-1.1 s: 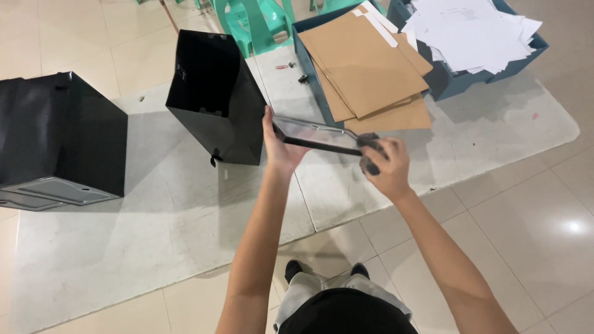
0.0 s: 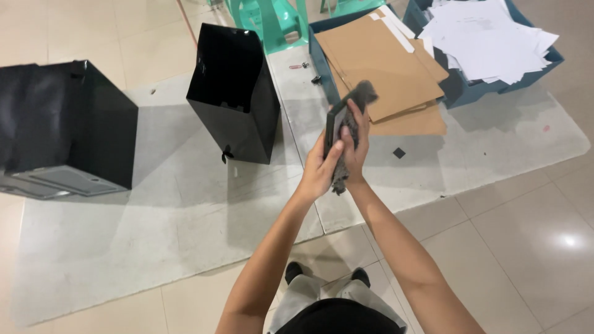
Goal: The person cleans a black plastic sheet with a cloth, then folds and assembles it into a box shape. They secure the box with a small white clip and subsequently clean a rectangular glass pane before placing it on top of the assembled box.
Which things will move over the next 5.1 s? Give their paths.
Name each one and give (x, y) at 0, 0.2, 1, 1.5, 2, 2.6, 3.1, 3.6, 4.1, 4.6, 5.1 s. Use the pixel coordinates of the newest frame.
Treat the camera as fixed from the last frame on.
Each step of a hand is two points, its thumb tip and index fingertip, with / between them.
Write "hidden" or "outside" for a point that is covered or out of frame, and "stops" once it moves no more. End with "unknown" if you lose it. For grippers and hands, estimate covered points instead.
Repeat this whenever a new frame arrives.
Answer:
clear pane with black frame: (340, 135) (346, 137) (309, 166) (306, 158) (302, 96) (267, 88) (256, 77) (236, 117) (219, 135) (222, 129) (219, 114)
dark gray cloth: (353, 121) (370, 117) (321, 149) (319, 150) (330, 169) stops
open black plastic box: (234, 93) (234, 93) (234, 93) (234, 93) (234, 93) (234, 93) (240, 122) (207, 154) (192, 155) (211, 150) (217, 139)
left hand: (341, 144)/(337, 120) (337, 151)/(336, 126) (288, 158)/(289, 138) (265, 140)/(273, 126) (257, 122)/(231, 89) (237, 108)/(230, 96) (199, 128)/(200, 124) (161, 134)/(163, 131) (152, 167)/(154, 142) (160, 149)/(167, 136) (156, 126)/(157, 114)
right hand: (347, 128)/(351, 103) (372, 108)/(379, 90) (308, 125)/(305, 109) (322, 135)/(318, 128) (336, 74)/(332, 73) (298, 73)/(294, 74) (284, 67)/(283, 68) (248, 90)/(242, 89) (202, 89)/(207, 101) (188, 105)/(191, 102) (225, 77)/(226, 69)

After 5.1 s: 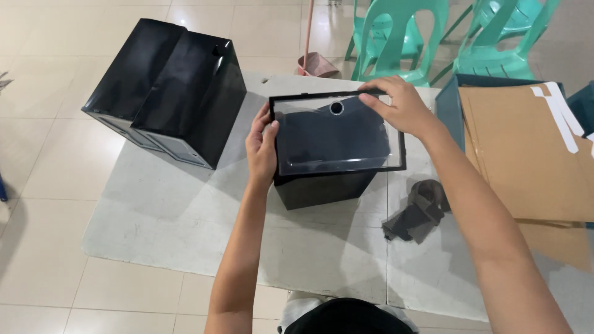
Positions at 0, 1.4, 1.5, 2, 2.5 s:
clear pane with black frame: (338, 133) (348, 82) (342, 91) (340, 124) (356, 122)
left hand: (274, 123)/(277, 111) (294, 137)/(281, 116) (283, 129)/(277, 111) (275, 118)/(281, 120) (267, 128)/(269, 115)
right hand: (362, 101)/(364, 90) (384, 95)/(381, 82) (385, 95)/(387, 72) (389, 92)/(397, 91) (396, 98)/(393, 103)

